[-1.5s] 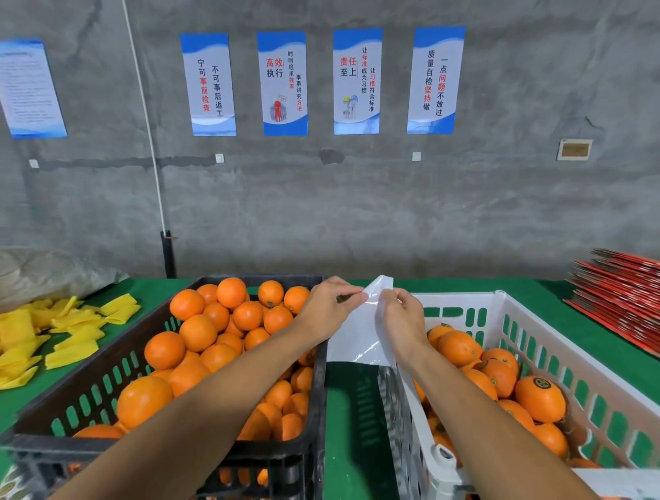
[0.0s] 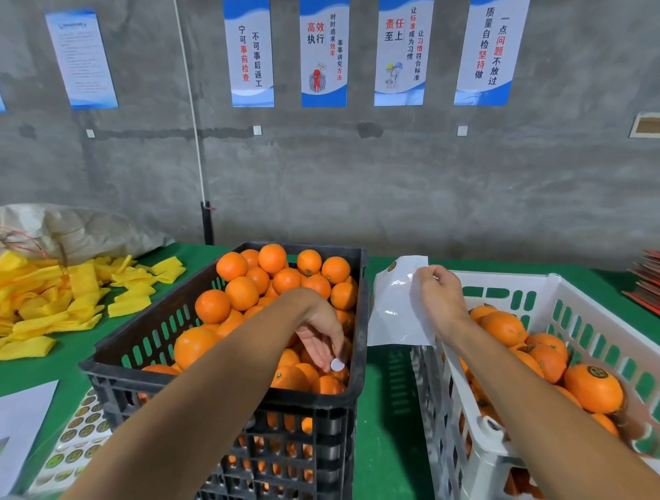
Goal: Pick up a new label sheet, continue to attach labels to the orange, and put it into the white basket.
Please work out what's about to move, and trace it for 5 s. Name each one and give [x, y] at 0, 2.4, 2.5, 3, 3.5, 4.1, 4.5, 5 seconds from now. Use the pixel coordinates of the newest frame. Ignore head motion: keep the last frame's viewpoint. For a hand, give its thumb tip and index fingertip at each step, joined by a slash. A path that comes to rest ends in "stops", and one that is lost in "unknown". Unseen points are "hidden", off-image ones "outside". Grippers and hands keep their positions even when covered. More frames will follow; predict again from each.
used white label backing sheet: [400, 304] [397, 311] [397, 311] [396, 313] [392, 320] [405, 305] [397, 302] [388, 305]
orange: [330, 388] [330, 388] [333, 379] [350, 326] [377, 242] [554, 318] stops
right hand: [423, 272]/[416, 282] [417, 272]/[408, 281] [417, 272]/[408, 282] [416, 274]/[408, 285] [408, 277]/[406, 291] [425, 269]/[419, 277] [421, 268]/[408, 276] [412, 275]/[427, 287]

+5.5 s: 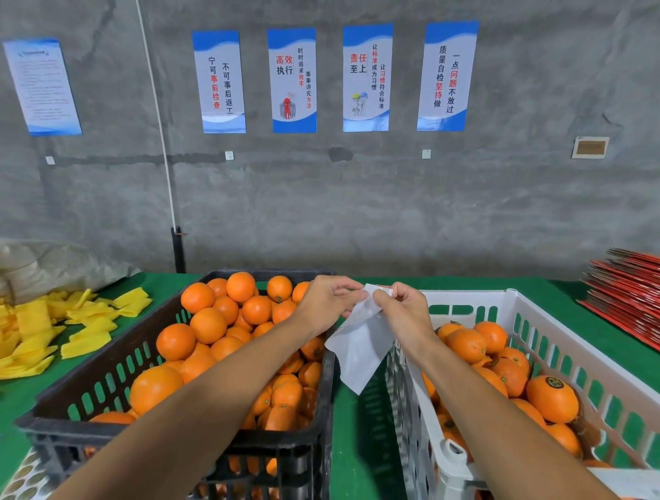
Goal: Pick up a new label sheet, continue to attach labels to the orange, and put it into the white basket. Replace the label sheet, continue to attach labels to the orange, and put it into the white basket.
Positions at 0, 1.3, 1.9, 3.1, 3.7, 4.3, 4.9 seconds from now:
used white label backing sheet: [362, 338] [347, 342] [354, 341] [370, 339] [382, 287] [355, 459] hidden
orange: [287, 393] [287, 393] [285, 399] [436, 333] stops
left hand: [363, 293]/[364, 291] [280, 375]/[283, 370] [297, 404]/[282, 380] [351, 265]/[356, 279] [352, 288]/[344, 272] [307, 324]/[310, 301] outside
right hand: [375, 295]/[391, 308] [373, 302]/[390, 312] [373, 303]/[389, 313] [362, 304]/[365, 300] [408, 299]/[404, 298] [390, 319]/[388, 335] outside

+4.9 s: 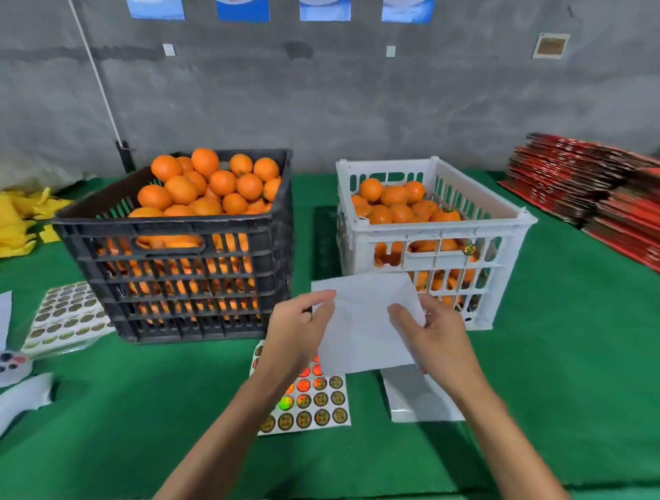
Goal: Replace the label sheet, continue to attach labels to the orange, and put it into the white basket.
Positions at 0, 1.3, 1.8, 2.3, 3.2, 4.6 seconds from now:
used white label backing sheet: [368, 321] [389, 361] [389, 361] hidden hidden hidden
sheet of round holographic labels: [303, 390] [304, 382] [308, 298] [310, 198] [301, 196] [309, 190]
orange: [252, 244] [252, 244] [252, 244] [252, 244] [252, 244] [258, 256]
left hand: [328, 300]/[335, 291] [302, 370]/[287, 321] [280, 250]/[288, 240] [283, 128]/[290, 126] [289, 136]/[294, 137] [269, 251]/[260, 247]
right hand: [393, 306]/[387, 302] [305, 358]/[311, 319] [308, 255]/[304, 228] [305, 132]/[307, 135] [305, 131]/[298, 141] [325, 146]/[326, 161]

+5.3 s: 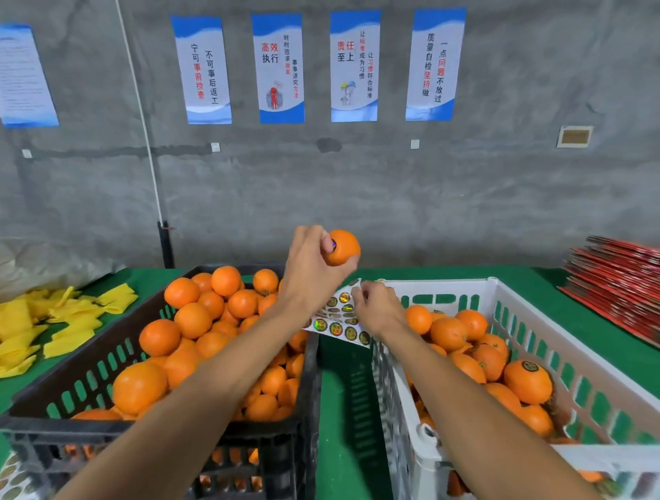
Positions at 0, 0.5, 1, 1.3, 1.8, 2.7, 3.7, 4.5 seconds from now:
sheet of round holographic labels: [341, 316] [334, 312] [323, 316] [319, 318] [318, 319] [315, 322] [363, 287] [342, 320]
orange: [341, 247] [420, 317] hidden hidden hidden hidden hidden hidden
orange: [270, 305] [270, 305] hidden hidden hidden hidden [274, 307] [425, 282]
left hand: [353, 260]/[328, 253] [333, 285]/[340, 272] [335, 271]/[341, 271] [278, 276]/[283, 281] [268, 298]/[271, 296] [271, 299]/[271, 303] [286, 313]/[265, 297] [414, 266]/[401, 245]
right hand: [356, 287]/[362, 304] [349, 281]/[348, 289] [349, 272]/[339, 278] [349, 282]/[343, 291] [350, 284]/[343, 291] [346, 288]/[341, 296] [407, 274]/[405, 271] [358, 304]/[353, 295]

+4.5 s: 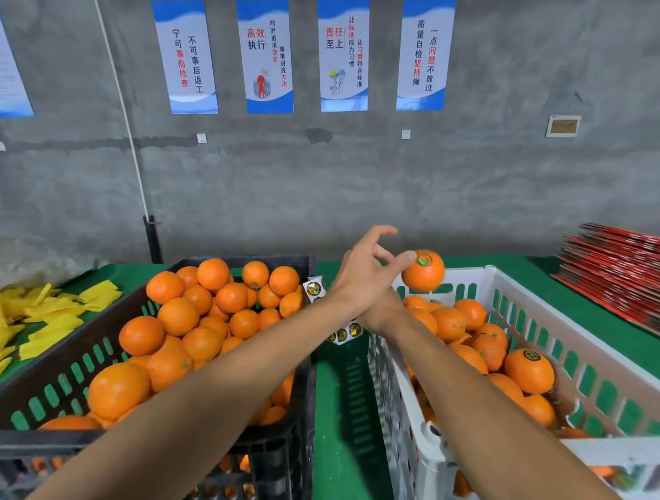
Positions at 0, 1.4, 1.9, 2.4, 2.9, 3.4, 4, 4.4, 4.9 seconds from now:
sheet of round holographic labels: [336, 312] [352, 264] [357, 244] [341, 296] [338, 301] [338, 300] [338, 314] [339, 320] [339, 322]
orange: [423, 270] [503, 323] stops
left hand: [412, 253]/[398, 231] [359, 239]/[361, 229] [354, 226]/[359, 217] [351, 257]/[353, 249] [346, 267]/[349, 258] [339, 262]/[343, 263] [282, 290]/[275, 297] [290, 297]/[291, 302] [286, 324]/[302, 289]
right hand: [353, 295]/[348, 286] [369, 237]/[360, 233] [368, 230]/[360, 220] [362, 250]/[349, 253] [358, 256]/[346, 262] [358, 259]/[348, 263] [353, 270]/[345, 277] [350, 272]/[341, 277] [348, 274]/[339, 277]

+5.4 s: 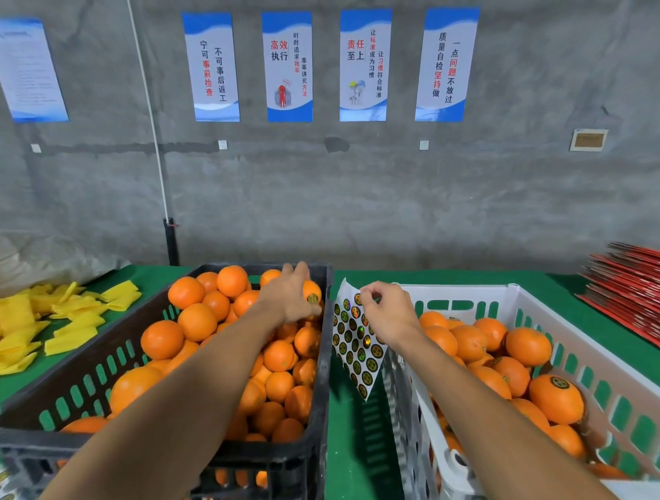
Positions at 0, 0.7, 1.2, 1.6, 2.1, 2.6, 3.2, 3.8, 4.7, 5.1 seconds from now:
sheet of round holographic labels: [358, 338] [362, 354] [357, 329] [366, 310] [358, 307] [352, 311] [353, 312] [353, 313] [352, 333] [367, 319]
orange: [308, 295] [410, 261] [542, 393] stops
orange: hidden [282, 395] [282, 395] [282, 395] [282, 395] [282, 395] [282, 395] [279, 399] [446, 291] [555, 356]
left hand: [319, 309]/[305, 278] [399, 245]/[404, 250] [370, 239]/[378, 240] [380, 283]/[380, 270] [366, 278]/[370, 276] [323, 281]/[323, 285] [290, 360]/[284, 358] [304, 378]/[292, 354] [419, 262]/[395, 255] [374, 298]/[375, 287]
right hand: [368, 288]/[358, 292] [364, 304]/[363, 304] [378, 287]/[370, 300] [385, 265]/[376, 286] [380, 278]/[372, 291] [371, 284]/[370, 298] [370, 288]/[366, 299] [369, 289]/[365, 300] [366, 305]/[364, 312] [385, 270]/[380, 295]

